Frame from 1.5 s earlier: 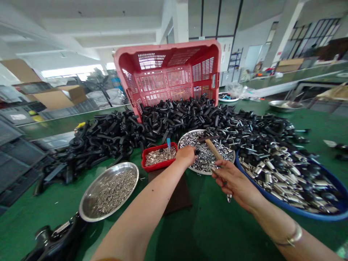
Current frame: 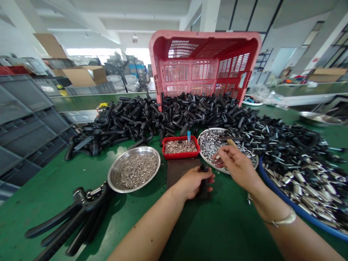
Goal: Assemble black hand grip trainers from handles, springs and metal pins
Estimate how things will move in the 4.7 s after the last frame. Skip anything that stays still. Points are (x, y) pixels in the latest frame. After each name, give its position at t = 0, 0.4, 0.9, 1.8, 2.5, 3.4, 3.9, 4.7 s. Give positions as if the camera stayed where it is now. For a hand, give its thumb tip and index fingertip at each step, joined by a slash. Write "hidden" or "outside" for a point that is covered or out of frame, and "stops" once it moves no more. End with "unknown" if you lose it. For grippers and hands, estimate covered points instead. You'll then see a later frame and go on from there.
black grip handle with adjuster slot: (204, 181) (204, 181) (202, 184) (197, 176) (194, 178) (195, 177) (190, 173) (188, 167)
steel coil spring: (216, 158) (210, 160) (211, 165) (200, 159) (193, 159) (194, 159) (192, 152) (187, 154)
adjusting screw with black knob: hidden hidden hidden hidden hidden (211, 158) (197, 164) (193, 177)
left hand: (215, 172)/(212, 170) (212, 172)/(209, 171) (207, 175)/(214, 174) (199, 159)/(204, 166) (198, 158)/(200, 161) (196, 156)/(200, 163) (191, 161)/(197, 163) (188, 171)/(193, 169)
right hand: (219, 153)/(217, 154) (212, 156)/(211, 156) (210, 158)/(210, 163) (215, 167)/(210, 168) (213, 158)/(208, 151) (215, 156)/(214, 152) (205, 172)/(198, 168) (200, 186)/(196, 172)

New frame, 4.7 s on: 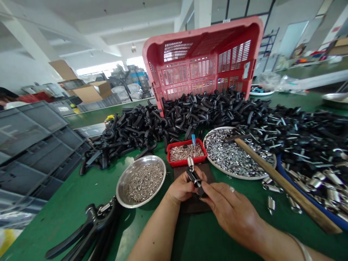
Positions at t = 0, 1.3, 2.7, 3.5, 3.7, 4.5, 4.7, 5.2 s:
black grip handle with adjuster slot: (192, 178) (193, 179) (192, 183) (197, 184) (197, 184) (193, 183) (194, 182) (193, 186)
steel coil spring: (191, 163) (191, 163) (202, 182) (208, 182) stops
adjusting screw with black knob: (200, 189) (203, 162) (198, 188) stops
wooden-handled hammer: (269, 170) (269, 170) (269, 170) (268, 165) (267, 166) (274, 169) (244, 181) (228, 198)
left hand: (192, 185)/(199, 180) (197, 162)/(197, 167) (200, 189)/(193, 167) (200, 171)/(197, 171) (198, 172)/(195, 173) (204, 200)/(194, 173) (203, 197)/(192, 177) (202, 198)/(191, 178)
right hand: (208, 200)/(201, 185) (199, 164)/(204, 164) (211, 183)/(211, 178) (253, 160)/(252, 155) (251, 163)/(249, 157) (262, 169)/(260, 161) (259, 202)/(248, 174) (257, 219)/(237, 196)

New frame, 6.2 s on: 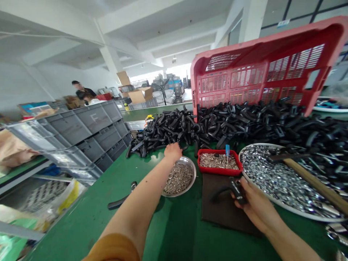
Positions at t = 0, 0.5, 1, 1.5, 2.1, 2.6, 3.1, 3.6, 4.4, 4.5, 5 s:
black grip handle with adjuster slot: (227, 190) (234, 194) (245, 203) (237, 205) (242, 213) (247, 223) (238, 209) (228, 200) (222, 199) stops
black curved grip handle: hidden (194, 139) (241, 177) (226, 172) (233, 190) (235, 193) (232, 190) (228, 186) stops
steel coil spring: (239, 183) (248, 178) (254, 177) (242, 177) (242, 185) (242, 190) (238, 192) (234, 193) stops
adjusting screw with black knob: (240, 198) hidden hidden hidden hidden hidden hidden (232, 209) (233, 212) stops
left hand: (183, 151)/(179, 148) (193, 147)/(192, 139) (235, 178)/(234, 174) (224, 174)/(226, 173) (226, 177)/(232, 191) (240, 193)/(236, 195) (257, 224)/(224, 178) (243, 224)/(225, 178) (226, 167)/(226, 159) (226, 168)/(228, 162) (226, 188)/(224, 189)
right hand: (241, 179)/(239, 183) (242, 176)/(241, 181) (246, 178)/(251, 185) (235, 179)/(238, 180) (236, 186)/(241, 193) (236, 191)/(235, 199) (234, 184)/(228, 190) (223, 164)/(220, 163) (223, 163)/(221, 165) (224, 166)/(222, 169) (246, 187)/(237, 183)

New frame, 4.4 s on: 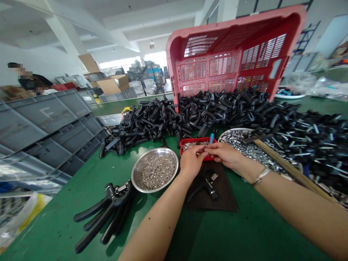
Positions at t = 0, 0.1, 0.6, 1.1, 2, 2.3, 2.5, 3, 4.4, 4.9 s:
black grip handle with adjuster slot: (202, 185) (202, 185) (202, 185) (208, 186) (210, 188) (209, 187) (208, 186) (209, 188) (202, 175) (202, 173)
black curved grip handle: (203, 173) (203, 173) (203, 173) (210, 172) (210, 172) (203, 174) (206, 173) (206, 174) (213, 190) (205, 189)
adjusting screw with black knob: (213, 194) (213, 194) (213, 194) (213, 193) (213, 194) (214, 195) (212, 191) (213, 193) (202, 170) (200, 169)
left hand: (207, 153)/(206, 146) (207, 155)/(208, 149) (207, 173)/(206, 174) (207, 175)/(204, 176) (211, 174)/(211, 177) (214, 188)/(206, 169) (222, 199)/(207, 177) (220, 201)/(207, 176) (205, 173)/(197, 166) (204, 172)/(198, 166)
right hand: (204, 150)/(202, 152) (204, 153)/(203, 156) (224, 169)/(217, 167) (230, 172)/(222, 170) (217, 179)/(213, 178) (221, 170)/(218, 171) (221, 169)/(218, 171) (227, 181)/(216, 171) (217, 174)/(221, 175) (208, 142)/(209, 135)

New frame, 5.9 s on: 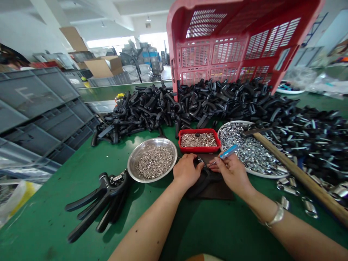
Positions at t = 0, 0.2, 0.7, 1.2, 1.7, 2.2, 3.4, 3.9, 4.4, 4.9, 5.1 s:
black grip handle with adjuster slot: (200, 163) (199, 163) (199, 162) (200, 163) (198, 168) (198, 168) (198, 168) (205, 170) (204, 170) (203, 171) (202, 172)
black curved grip handle: (206, 182) (205, 181) (204, 182) (204, 182) (197, 190) (197, 190) (197, 190) (208, 182) (207, 181) (208, 181) (206, 183)
blue-handled pick tool: (227, 152) (220, 151) (227, 152) (232, 139) (199, 129) stops
left hand: (202, 162)/(196, 158) (202, 162)/(196, 158) (202, 163)/(196, 157) (203, 164)/(196, 158) (165, 163)/(162, 161) (158, 155)/(159, 155) (164, 153)/(163, 154) (204, 168)/(201, 167) (202, 167)/(199, 166) (203, 166)/(200, 166) (207, 161)/(206, 165)
right hand: (215, 157)/(218, 156) (212, 156)/(214, 157) (214, 158)/(217, 158) (215, 143)/(216, 144) (193, 137)/(197, 138) (163, 154)/(164, 154) (216, 156)/(214, 157) (222, 165)/(218, 167) (224, 166)/(219, 168) (225, 171)/(222, 172) (216, 165)/(210, 160)

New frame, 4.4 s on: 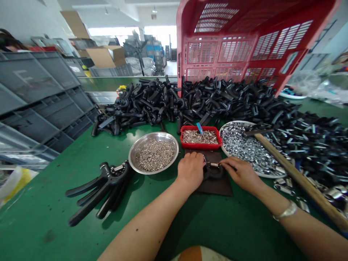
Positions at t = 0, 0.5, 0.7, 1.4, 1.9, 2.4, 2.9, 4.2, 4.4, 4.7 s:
black grip handle with adjuster slot: (206, 165) (206, 165) (206, 166) (206, 166) (200, 163) (198, 166) (199, 167) (175, 177) (175, 177) (191, 171)
black curved grip handle: (209, 175) (210, 176) (207, 178) (207, 178) (203, 179) (201, 180) (201, 181) (208, 177) (208, 177) (202, 183)
left hand: (204, 163)/(200, 161) (204, 162)/(201, 162) (210, 157)/(208, 161) (203, 154)/(204, 154) (199, 162)/(195, 161) (200, 162)/(197, 161) (200, 161)/(199, 160) (174, 154)/(174, 154) (186, 161)/(185, 160) (194, 167)/(192, 167)
right hand: (225, 164)/(219, 165) (226, 168)/(222, 169) (218, 161)/(212, 156) (214, 157)/(213, 159) (211, 167)/(210, 167) (210, 167)/(209, 167) (210, 167)/(209, 165) (171, 175)/(170, 173) (196, 166)/(196, 166) (208, 166)/(210, 168)

